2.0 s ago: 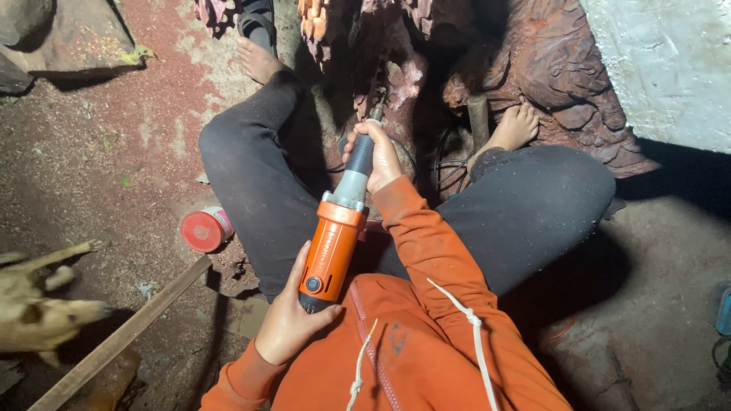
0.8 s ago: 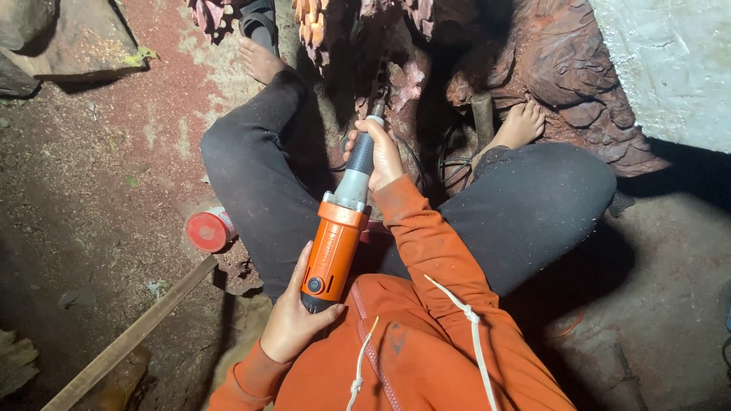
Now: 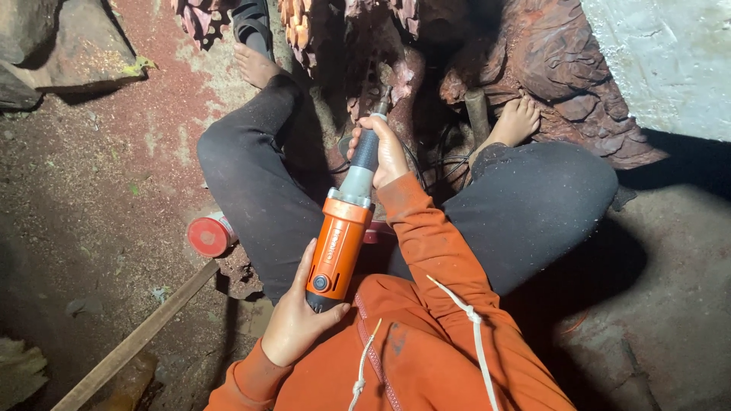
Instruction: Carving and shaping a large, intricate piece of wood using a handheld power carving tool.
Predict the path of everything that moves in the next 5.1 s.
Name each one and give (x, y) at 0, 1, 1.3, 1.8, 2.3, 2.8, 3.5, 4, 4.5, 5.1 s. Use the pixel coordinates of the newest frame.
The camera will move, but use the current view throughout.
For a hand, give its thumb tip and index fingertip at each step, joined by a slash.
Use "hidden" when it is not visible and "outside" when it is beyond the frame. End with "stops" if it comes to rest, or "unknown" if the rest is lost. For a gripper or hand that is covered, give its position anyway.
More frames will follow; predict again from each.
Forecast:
left hand: (345, 311)/(310, 241) (339, 316)/(310, 246) (337, 316)/(311, 246) (334, 315)/(310, 245) (332, 316)/(309, 247) (329, 315)/(307, 246) (328, 315)/(306, 247) (328, 312)/(306, 245) (328, 312)/(307, 245) (333, 307)/(310, 240)
right hand: (365, 121)/(364, 121) (370, 133)/(371, 129) (375, 133)/(376, 128) (374, 134)/(375, 122) (371, 139)/(375, 127) (372, 137)/(375, 129) (369, 139)/(373, 129) (364, 137)/(367, 135) (368, 137)/(371, 134) (372, 134)/(373, 133)

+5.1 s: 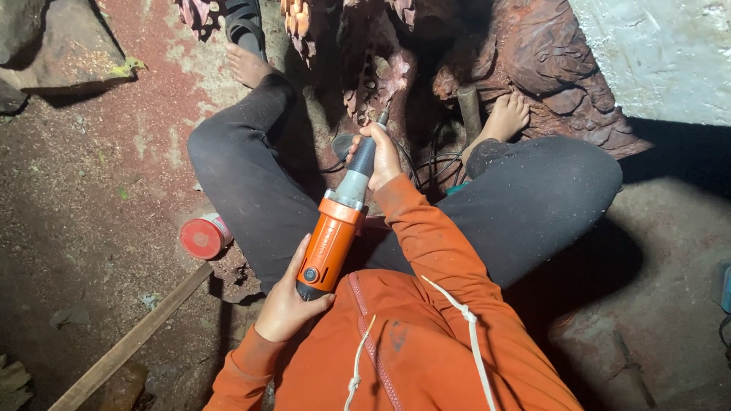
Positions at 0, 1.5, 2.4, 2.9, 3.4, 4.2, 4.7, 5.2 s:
orange handheld power carving grinder: (342, 212) (332, 228) (323, 226) stops
left hand: (330, 302)/(306, 236) (318, 320)/(299, 253) (322, 319)/(292, 255) (322, 320)/(292, 257) (324, 324)/(291, 261) (321, 321)/(290, 256) (322, 323)/(291, 257) (318, 326)/(291, 258)
right hand: (365, 130)/(366, 129) (361, 146)/(359, 142) (340, 140)/(340, 127) (340, 142)/(339, 129) (337, 143)/(337, 133) (340, 136)/(340, 138) (341, 142)/(340, 140) (340, 147)/(340, 137)

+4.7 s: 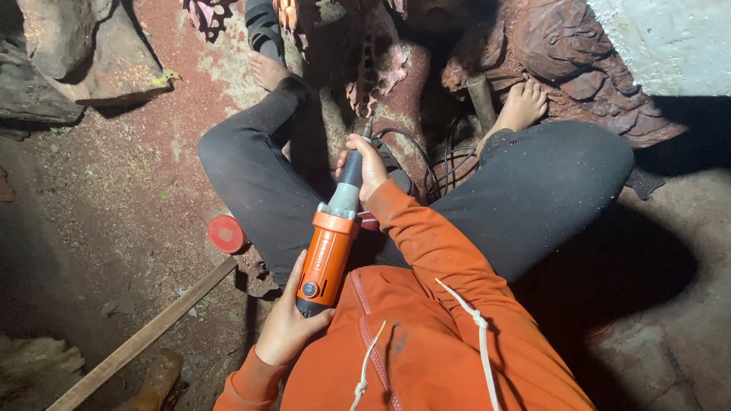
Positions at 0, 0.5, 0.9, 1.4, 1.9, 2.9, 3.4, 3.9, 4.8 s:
orange handheld power carving grinder: (335, 224) (333, 226) (331, 228) (329, 227) (332, 228) (328, 217) (324, 207) (321, 204) (334, 229)
left hand: (330, 317)/(303, 253) (327, 321)/(302, 254) (326, 320)/(301, 256) (326, 319)/(300, 255) (326, 319)/(301, 255) (322, 317)/(295, 245) (312, 315)/(286, 234) (309, 313)/(279, 230) (324, 326)/(298, 256)

